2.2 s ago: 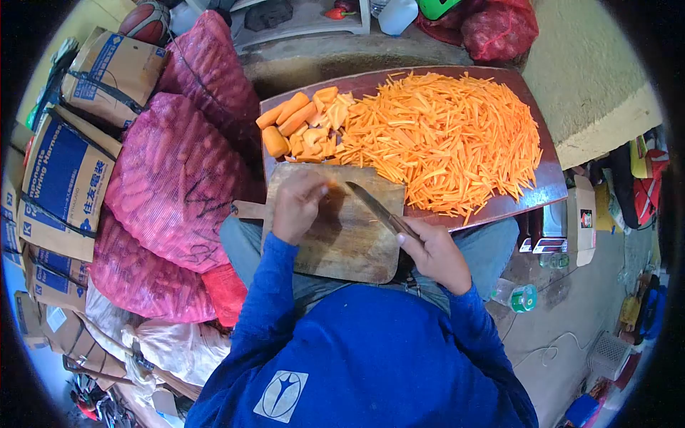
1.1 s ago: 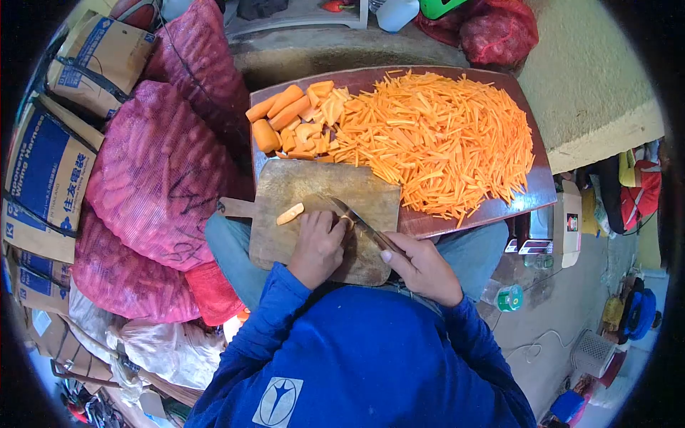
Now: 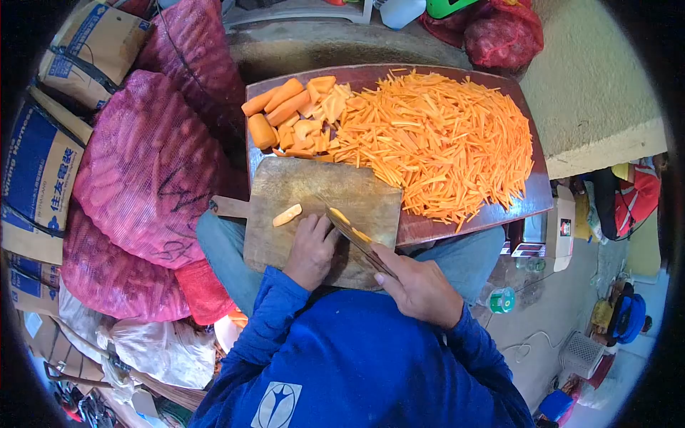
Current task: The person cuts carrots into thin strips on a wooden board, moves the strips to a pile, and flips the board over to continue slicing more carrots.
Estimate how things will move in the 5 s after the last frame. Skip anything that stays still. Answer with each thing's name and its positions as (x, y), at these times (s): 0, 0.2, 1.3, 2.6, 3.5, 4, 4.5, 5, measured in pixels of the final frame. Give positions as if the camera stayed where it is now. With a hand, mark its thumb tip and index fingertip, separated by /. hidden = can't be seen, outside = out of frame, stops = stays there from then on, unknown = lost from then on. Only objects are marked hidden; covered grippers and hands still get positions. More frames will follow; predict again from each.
kitchen knife with wooden handle: (359, 240) (347, 228) (339, 233) (352, 227) (382, 219) (363, 240) (356, 238) (353, 234)
narrow carrot slice: (287, 215) (287, 215) (287, 215) (287, 215) (346, 232) (350, 228) stops
left hand: (333, 245)/(339, 227) (332, 243)/(340, 225) (326, 243)/(328, 222) (323, 237)/(323, 226) (341, 251)/(347, 235) (344, 253)/(351, 233) (345, 248)/(349, 228) (341, 247)/(345, 231)
right hand: (379, 280)/(377, 243) (364, 264)/(362, 233) (355, 267)/(354, 238) (376, 262)/(373, 235) (399, 248)/(395, 224) (383, 280)/(383, 251) (374, 274)/(377, 251) (371, 270)/(372, 246)

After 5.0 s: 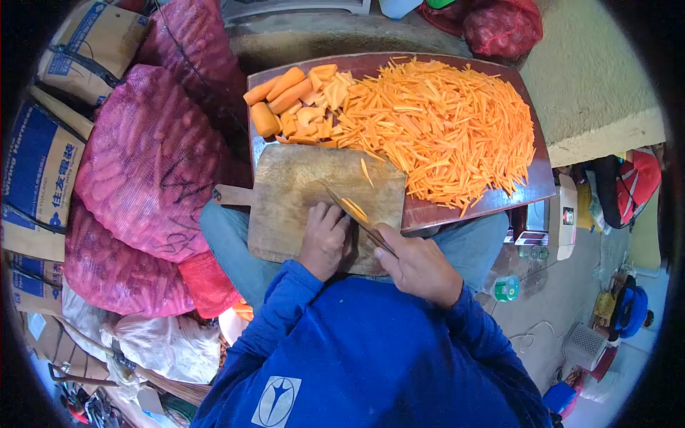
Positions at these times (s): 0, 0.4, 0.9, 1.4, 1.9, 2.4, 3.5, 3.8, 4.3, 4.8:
kitchen knife with wooden handle: (359, 218) (360, 218) (358, 215) (363, 202) (383, 188) (408, 155) (362, 220) stops
stack of carrot slabs: hidden hidden hidden hidden hidden hidden hidden (327, 73) (332, 82) (322, 126)
rectangular carrot block: (323, 72) (323, 72) (323, 72) (323, 72) (323, 72) (323, 72) (323, 72) (329, 72) (338, 80) (342, 136)
left hand: (346, 233)/(350, 215) (346, 232)/(349, 213) (346, 229)/(347, 212) (344, 224)/(345, 213) (332, 214)/(330, 210) (359, 177)/(355, 162) (333, 109)/(328, 92) (327, 86)/(333, 58) (335, 94)/(337, 74) (338, 137)/(315, 129)
right hand: (377, 254)/(377, 229) (379, 253)/(381, 229) (380, 249)/(378, 227) (378, 236)/(373, 212) (403, 208)/(399, 194) (425, 194)/(434, 178) (381, 255)/(384, 225) (375, 263)/(378, 228) stops

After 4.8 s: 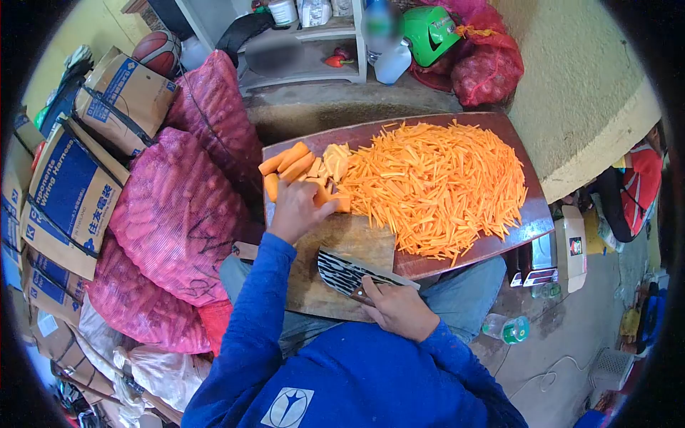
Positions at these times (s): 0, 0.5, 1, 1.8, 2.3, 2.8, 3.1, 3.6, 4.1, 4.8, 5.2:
kitchen knife with wooden handle: (352, 277) (377, 262) (355, 255) (340, 254) (340, 253) (340, 263) (329, 256) (352, 262) (348, 269) (336, 265) (332, 266)
stack of carrot slabs: (320, 195) (327, 251) (335, 257) (341, 262) (340, 262) (341, 266) (335, 262) (342, 269) (341, 267) (337, 266) (334, 267)
left hand: (333, 204)/(314, 198) (333, 245)/(317, 246) (340, 270)/(332, 247) (342, 271)/(337, 253) (339, 269)/(337, 252) (336, 273)/(335, 256) (338, 276)/(335, 260) (350, 280)/(336, 257) (341, 279)/(334, 260) (332, 281)/(334, 263) (329, 282)/(331, 263)
right hand: (366, 308)/(367, 280) (392, 292)/(392, 272) (370, 278)/(367, 260) (357, 284)/(356, 258) (358, 282)/(356, 256) (359, 291)/(356, 265) (348, 284)/(346, 257) (372, 288)/(367, 264) (369, 302)/(366, 274) (355, 292)/(353, 268) (351, 293)/(349, 268)

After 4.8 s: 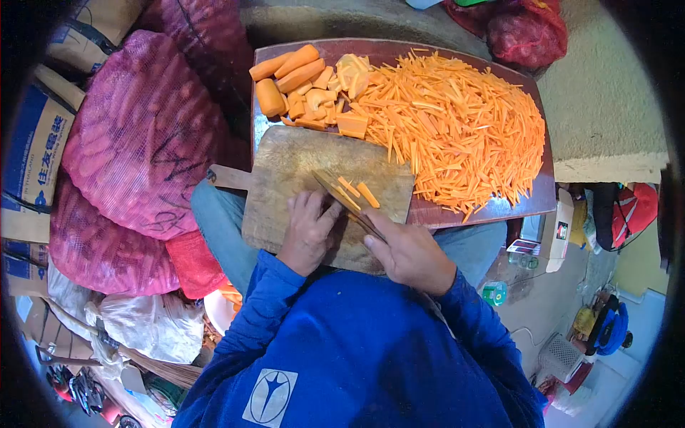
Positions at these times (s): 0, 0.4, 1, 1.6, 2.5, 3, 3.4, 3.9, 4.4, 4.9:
kitchen knife with wooden handle: (349, 207) (343, 206) (352, 214) (364, 196) (343, 204) (348, 197) (343, 207) (348, 211) (350, 216) (356, 211)
left hand: (335, 222)/(342, 201) (332, 223)/(338, 202) (329, 224)/(337, 203) (322, 221)/(332, 200) (325, 217)/(330, 197) (322, 216)/(326, 198) (325, 216)/(329, 198) (321, 217)/(327, 199) (321, 224)/(328, 207) (330, 230)/(330, 213)
right hand: (371, 244)/(369, 213) (365, 245)/(364, 212) (372, 253)/(370, 221) (386, 234)/(380, 202) (362, 239)/(365, 217) (371, 235)/(364, 212) (364, 245)/(361, 222) (370, 242)/(362, 222) (374, 249)/(366, 230) (376, 247)/(373, 223)

